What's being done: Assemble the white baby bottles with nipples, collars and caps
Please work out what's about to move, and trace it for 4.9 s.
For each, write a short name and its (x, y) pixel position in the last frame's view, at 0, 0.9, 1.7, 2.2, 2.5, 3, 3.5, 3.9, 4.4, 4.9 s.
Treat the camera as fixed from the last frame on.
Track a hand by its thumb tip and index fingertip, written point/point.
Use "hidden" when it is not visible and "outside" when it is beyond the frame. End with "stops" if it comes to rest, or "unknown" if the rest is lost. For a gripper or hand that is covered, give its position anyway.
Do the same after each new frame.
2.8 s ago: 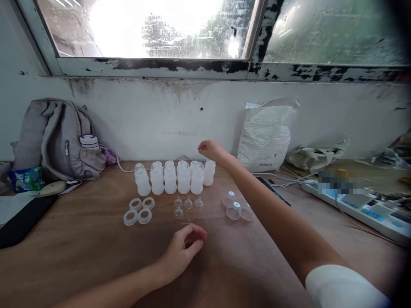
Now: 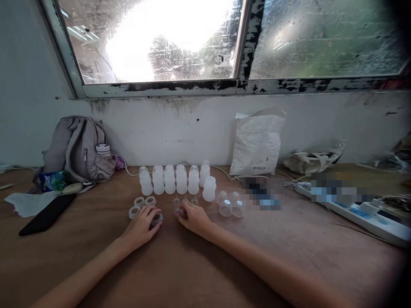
translucent collar ring: (156, 219) (191, 219) (191, 217) (190, 213) (190, 213) (193, 217) (192, 218) (193, 220) (194, 223) (195, 225)
clear silicone nipple: (179, 211) (192, 219) (192, 217) (190, 214) (190, 214) (193, 218) (192, 218) (193, 221) (194, 224) (195, 225)
left hand: (160, 222)/(163, 214) (195, 225)/(196, 209) (195, 225)/(196, 211) (190, 209)/(190, 211) (189, 214)/(191, 207) (191, 219)/(193, 214) (190, 219)/(192, 215) (192, 217)/(192, 218) (192, 220)/(193, 221) (192, 228)/(194, 225)
right hand: (180, 215)/(180, 210) (202, 210)/(195, 209) (195, 208)/(195, 213) (195, 211)/(194, 204) (195, 214)/(191, 207) (197, 220)/(194, 213) (197, 220)/(194, 213) (196, 219)/(195, 216) (196, 222)/(197, 217) (198, 221)/(200, 219)

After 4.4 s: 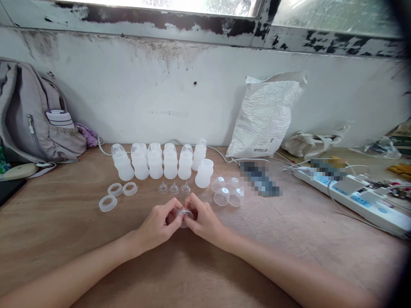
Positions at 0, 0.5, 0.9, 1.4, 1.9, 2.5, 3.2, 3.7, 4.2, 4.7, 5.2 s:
white baby bottle: (204, 173) (204, 173) (204, 173) (204, 173) (202, 174) (187, 198) (180, 209) (181, 216) (181, 210) stops
translucent collar ring: (184, 217) (185, 219) (181, 213) (179, 213) (171, 209) (163, 210) (162, 221) (178, 216) (185, 196) stops
clear silicone nipple: (184, 215) (185, 217) (181, 211) (179, 211) (176, 205) (167, 200) (165, 215) (179, 204) (187, 189) stops
left hand: (181, 215)/(183, 216) (180, 225)/(184, 221) (179, 212)/(181, 209) (178, 209)/(179, 209) (173, 206)/(168, 205) (168, 204)/(160, 204) (166, 211)/(160, 213) (171, 228)/(165, 209) (174, 210)/(168, 197) (181, 215)/(175, 195) (188, 223)/(188, 197)
right hand: (187, 216)/(188, 211) (189, 215)/(192, 214) (185, 212)/(188, 210) (186, 209)/(185, 208) (202, 171)/(204, 158) (189, 193)/(189, 179) (180, 212)/(173, 193) (186, 197)/(182, 199) (192, 178)/(190, 181) (191, 181)/(188, 184) (184, 209)/(178, 190)

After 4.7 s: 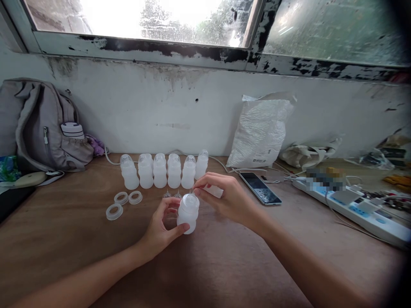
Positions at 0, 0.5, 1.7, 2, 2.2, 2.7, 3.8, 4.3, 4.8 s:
white baby bottle: (187, 218) (187, 219) (176, 227) (172, 226) (170, 226) (167, 226) (175, 237) (177, 228) (182, 236)
translucent collar ring: (189, 203) (189, 204) (190, 200) (189, 200) (189, 200) (192, 205) (202, 219) (198, 208) (200, 212)
clear silicone nipple: (191, 196) (192, 197) (194, 191) (195, 191) (195, 192) (198, 199) (208, 214) (205, 200) (206, 206)
left hand: (188, 223)/(182, 203) (194, 232)/(193, 206) (175, 218)/(190, 224) (169, 211)/(190, 226) (167, 209)/(189, 227) (167, 207)/(184, 234) (174, 216)/(189, 249) (178, 217)/(194, 231) (189, 243)/(195, 237)
right hand: (197, 190)/(195, 193) (191, 217)/(185, 198) (198, 208)/(185, 192) (198, 209)/(185, 191) (199, 211)/(186, 192) (202, 219)/(191, 197) (198, 206)/(198, 211) (200, 211)/(193, 202) (201, 219)/(193, 207)

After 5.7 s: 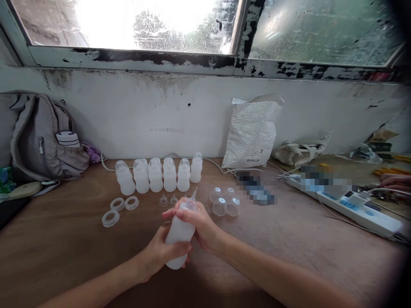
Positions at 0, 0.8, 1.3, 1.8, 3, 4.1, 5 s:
white baby bottle: (180, 238) (172, 218) (173, 219) (174, 221) (165, 226) (168, 259) (162, 217)
translucent collar ring: (188, 206) (177, 197) (179, 198) (183, 201) (182, 227) (192, 257) (180, 207)
clear silicone nipple: (193, 198) (179, 189) (182, 190) (187, 194) (189, 227) (200, 258) hidden
clear bottle cap: (215, 195) (215, 195) (214, 193) (193, 185) (191, 227) (201, 256) (189, 201)
left hand: (193, 244)/(191, 243) (185, 221)/(180, 217) (184, 222)/(178, 221) (185, 227)/(181, 224) (156, 204)/(157, 210) (158, 235)/(159, 250) (143, 213)/(144, 213)
right hand: (176, 212)/(178, 214) (190, 183)/(183, 185) (213, 191)/(212, 186) (201, 182)/(192, 175) (182, 210)/(181, 215) (193, 236)/(190, 247) (184, 202)/(183, 193)

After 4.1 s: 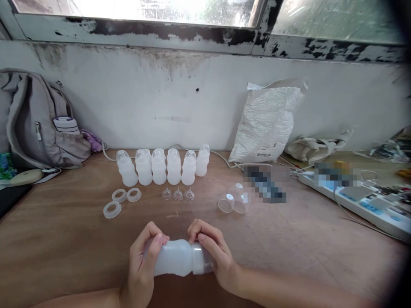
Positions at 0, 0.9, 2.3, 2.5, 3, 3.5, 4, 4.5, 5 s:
white baby bottle: (172, 258) (166, 212) hidden hidden hidden hidden (191, 152) stops
translucent collar ring: (198, 258) (186, 205) hidden hidden hidden hidden hidden hidden hidden
clear bottle cap: (209, 259) (197, 200) hidden hidden hidden hidden (191, 146) stops
translucent collar ring: (134, 194) (134, 194) (134, 194) (134, 194) (134, 194) (134, 194) (133, 193) (152, 195) (176, 210)
clear silicone nipple: (189, 194) (189, 194) (189, 194) (189, 194) (189, 194) (189, 194) (190, 193) (178, 216) (186, 206)
left hand: (161, 233)/(162, 248) (145, 208)/(146, 207) (146, 204)/(147, 206) (147, 204)/(147, 207) (147, 204)/(148, 207) (151, 207)/(152, 210) (153, 212)/(157, 206) (153, 207)/(154, 206) (180, 223)/(184, 207)
right hand: (200, 236)/(196, 248) (193, 202)/(190, 189) (187, 149)/(186, 144) (187, 148)/(185, 143) (187, 147)/(186, 144) (189, 145)/(183, 144) (190, 197)/(191, 192) (181, 222)/(179, 214) (197, 216)/(185, 201)

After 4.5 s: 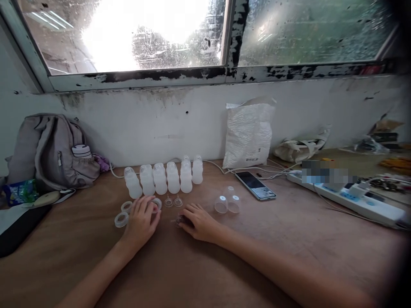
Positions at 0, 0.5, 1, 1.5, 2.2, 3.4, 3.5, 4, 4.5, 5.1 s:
translucent collar ring: (155, 204) (177, 215) (179, 221) (176, 223) (182, 224) (183, 224) (183, 225) (183, 227) stops
clear silicone nipple: (179, 220) (186, 209) (180, 216) (180, 220) (181, 221) (182, 222) stops
left hand: (157, 213)/(158, 212) (180, 223)/(183, 209) (182, 228)/(183, 213) (180, 229)/(181, 215) (185, 229)/(184, 216) (180, 223)/(181, 221) (179, 225)/(181, 222) (178, 226)/(180, 225) (181, 222)/(179, 224) (179, 226)/(178, 225)
right hand: (182, 224)/(180, 217) (195, 217)/(183, 205) (187, 221)/(179, 214) (185, 221)/(184, 222) (188, 221)/(181, 222) (187, 226)/(183, 220) (188, 228)/(183, 221) (189, 229)/(184, 223) (185, 226)/(183, 225) (187, 229)/(183, 224)

